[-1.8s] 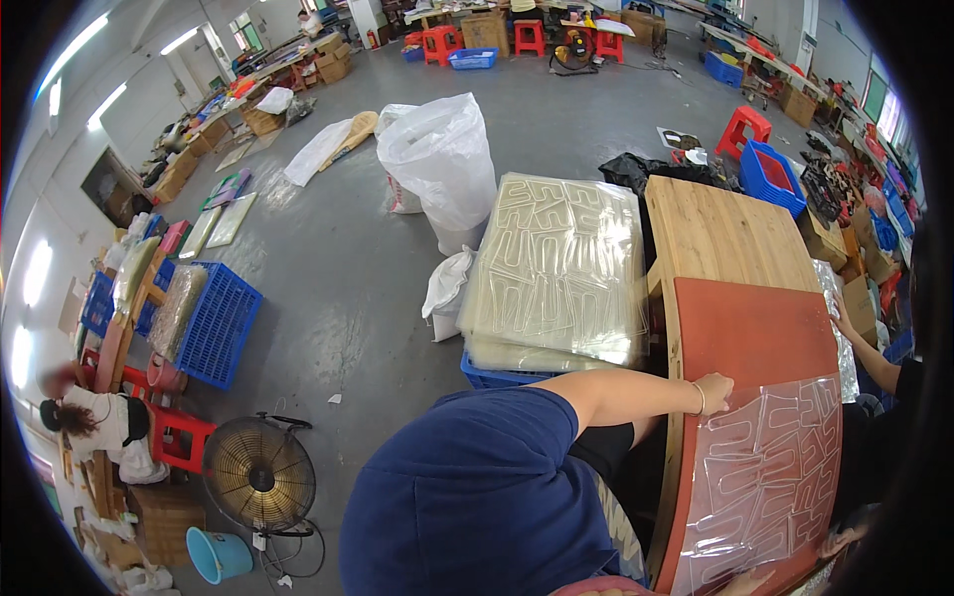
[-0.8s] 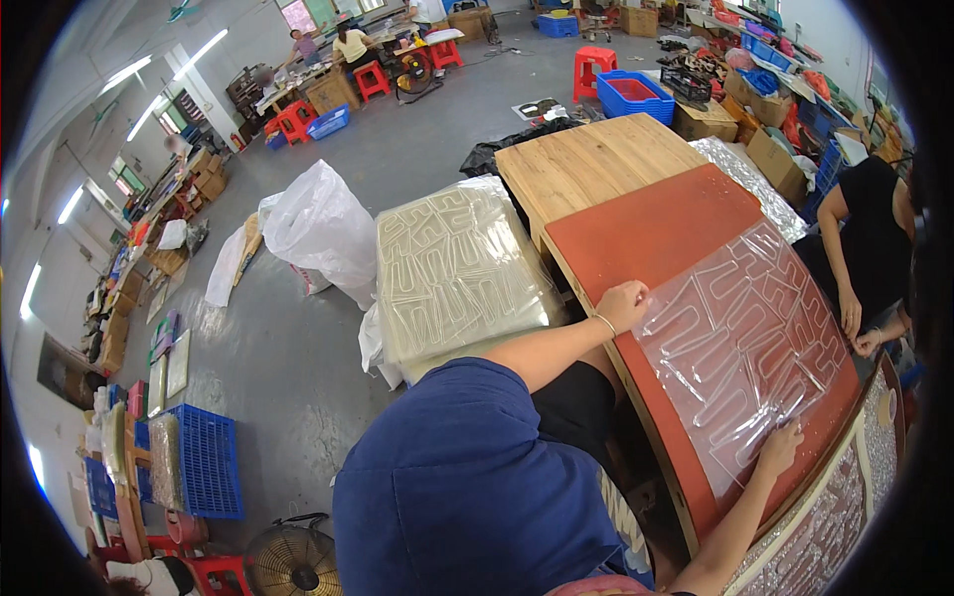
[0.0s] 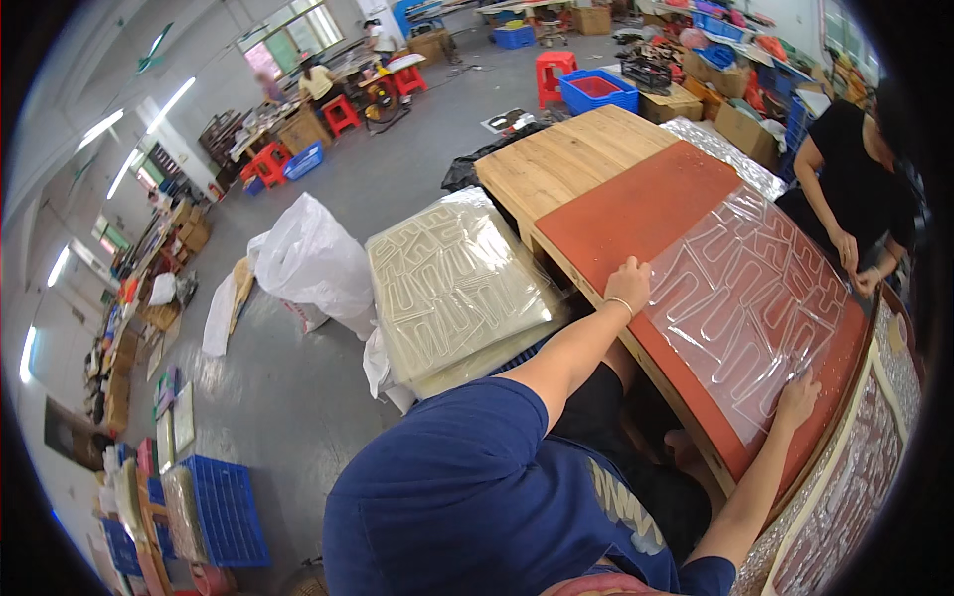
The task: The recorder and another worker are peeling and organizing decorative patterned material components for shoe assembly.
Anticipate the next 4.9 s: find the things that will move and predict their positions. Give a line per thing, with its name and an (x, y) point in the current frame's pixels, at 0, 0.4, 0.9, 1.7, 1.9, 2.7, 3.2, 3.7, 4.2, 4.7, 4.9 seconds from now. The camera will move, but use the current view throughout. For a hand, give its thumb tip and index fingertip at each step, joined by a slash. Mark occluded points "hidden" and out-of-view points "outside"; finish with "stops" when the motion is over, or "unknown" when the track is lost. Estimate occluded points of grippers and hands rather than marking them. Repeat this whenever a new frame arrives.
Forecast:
clear plastic sheet with U-shaped patterns: (745, 299) (753, 304) (742, 317) (754, 333) (739, 298) stops
left hand: (644, 275)/(643, 273) (642, 275)/(642, 265) (644, 270)/(640, 262) (500, 416)/(503, 417) (463, 483)/(468, 487) (471, 422)/(471, 426) (546, 445)/(546, 439) (553, 430)/(550, 437) (553, 439)/(551, 444) (527, 445)/(548, 444) (561, 443)/(565, 443)
right hand: (804, 380)/(813, 369) (801, 383)/(807, 376) (799, 381)/(808, 373) (803, 404)/(813, 402) (811, 406)/(813, 402) (696, 482)/(700, 468) (624, 514)/(629, 508) (643, 484)/(641, 488) (636, 508)/(637, 512) (625, 510)/(629, 492) (633, 510)/(634, 498)

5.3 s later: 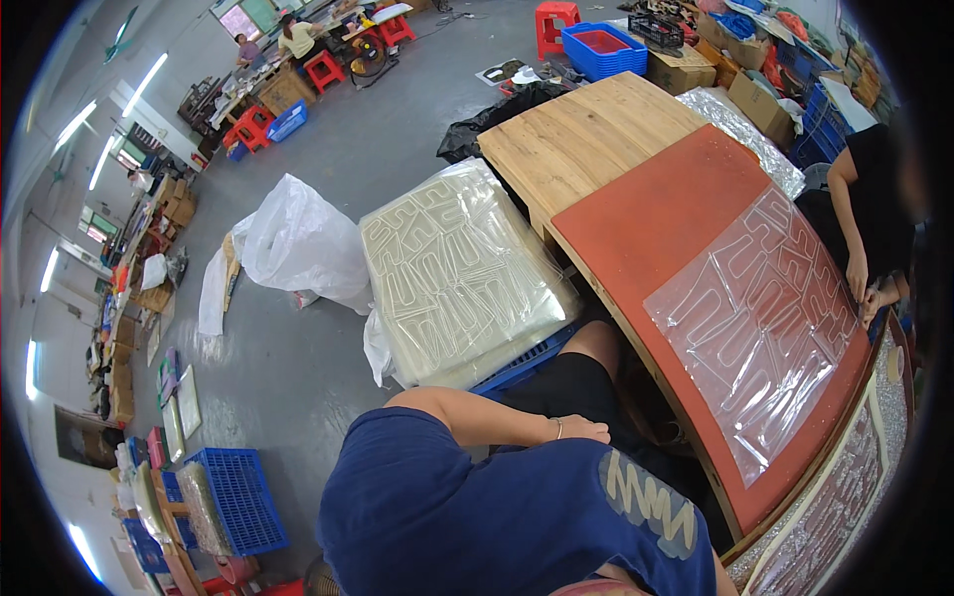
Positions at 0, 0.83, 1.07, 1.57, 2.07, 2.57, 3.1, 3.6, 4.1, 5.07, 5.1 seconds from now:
left hand: (596, 453)/(597, 446) (636, 447)/(632, 443) (650, 476)/(650, 475) (655, 460)/(654, 457) (654, 468)/(656, 457) (581, 439)/(580, 444) (618, 430)/(603, 438) (524, 376)/(516, 383) (678, 290)/(647, 264) (667, 291)/(654, 289) (665, 289)/(654, 286)

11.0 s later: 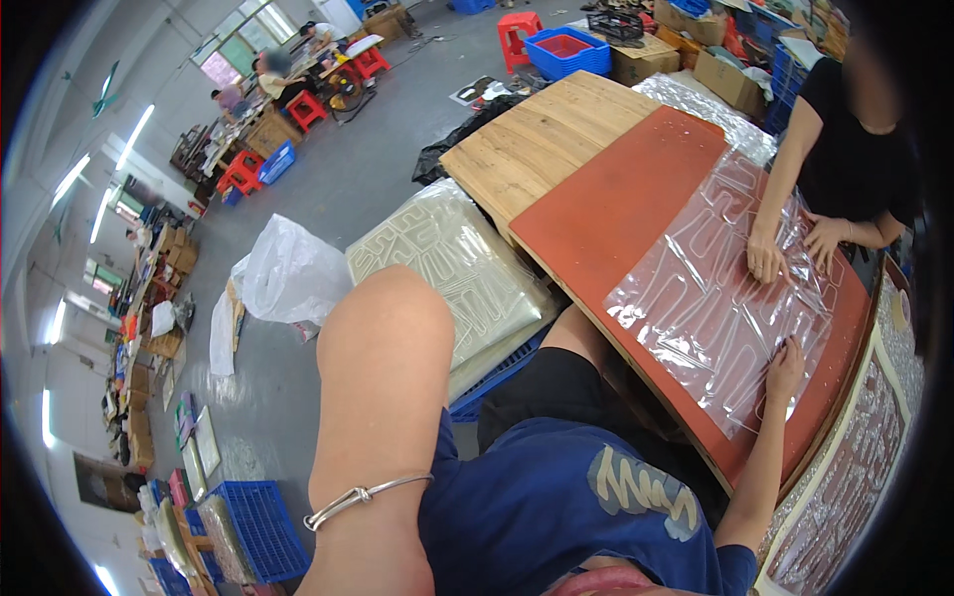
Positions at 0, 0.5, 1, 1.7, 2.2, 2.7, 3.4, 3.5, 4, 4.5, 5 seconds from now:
right hand: (786, 350)/(791, 339) (782, 355)/(786, 344) (771, 318)/(786, 292) (772, 266)/(781, 234) (789, 253)/(794, 240) (786, 267)/(789, 256) (781, 250)/(783, 238) (784, 251)/(786, 241) (789, 243)/(801, 230) (801, 249)/(809, 240) (793, 248)/(797, 244)

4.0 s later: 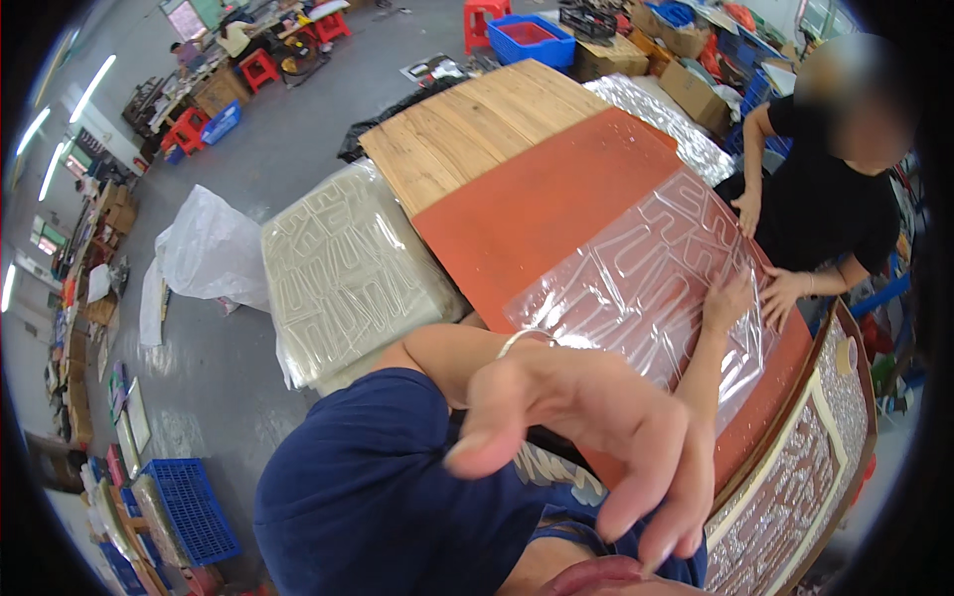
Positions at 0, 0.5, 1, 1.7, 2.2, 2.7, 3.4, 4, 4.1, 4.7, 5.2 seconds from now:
left hand: (436, 452)/(612, 537) (638, 290)/(631, 256) unknown
right hand: (731, 276)/(748, 264) (744, 285)/(754, 277) (735, 282)/(740, 278) (717, 284)/(723, 272) (720, 286)/(730, 275) (719, 289)/(728, 278) (711, 291)/(718, 275) (692, 302)/(694, 289) stops

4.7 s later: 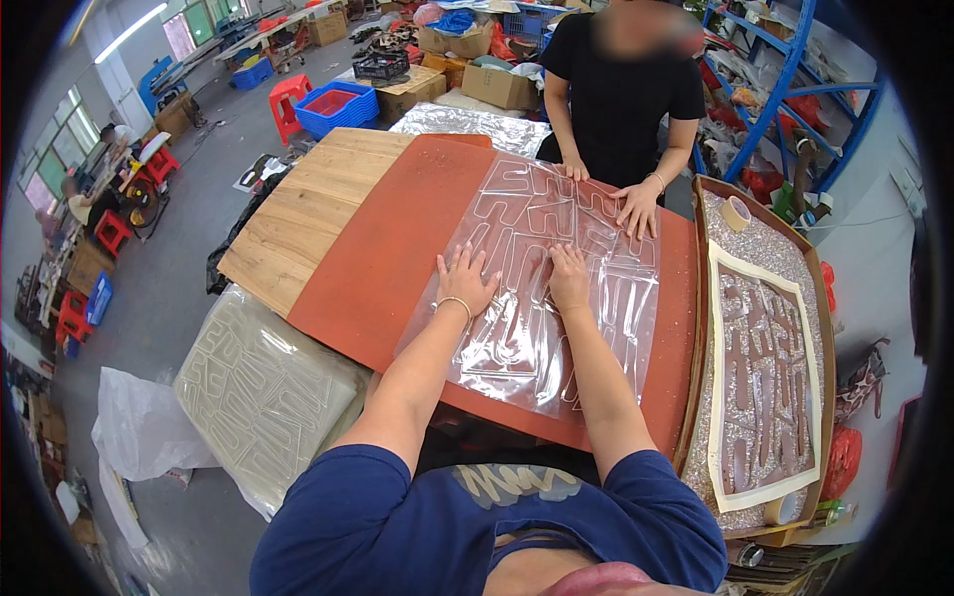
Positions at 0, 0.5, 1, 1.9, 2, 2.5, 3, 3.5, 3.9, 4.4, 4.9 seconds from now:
left hand: (496, 277)/(480, 253) (501, 287)/(478, 255) (499, 270)/(478, 251) (531, 179)/(520, 165) (530, 178)/(517, 168) (522, 177)/(524, 172) (516, 181)/(518, 178) (521, 171)/(524, 166) (517, 179)/(519, 173) (506, 168)/(519, 166) (504, 167)/(506, 166)
right hand: (556, 263)/(554, 249) (557, 264)/(553, 251) (564, 262)/(561, 250) (559, 263)/(555, 251) (556, 266)/(551, 255) (564, 262)/(559, 253) (579, 253)/(575, 246) (589, 255)/(584, 245) (590, 255)/(584, 246) (599, 259)/(594, 252) (596, 261)/(590, 254)

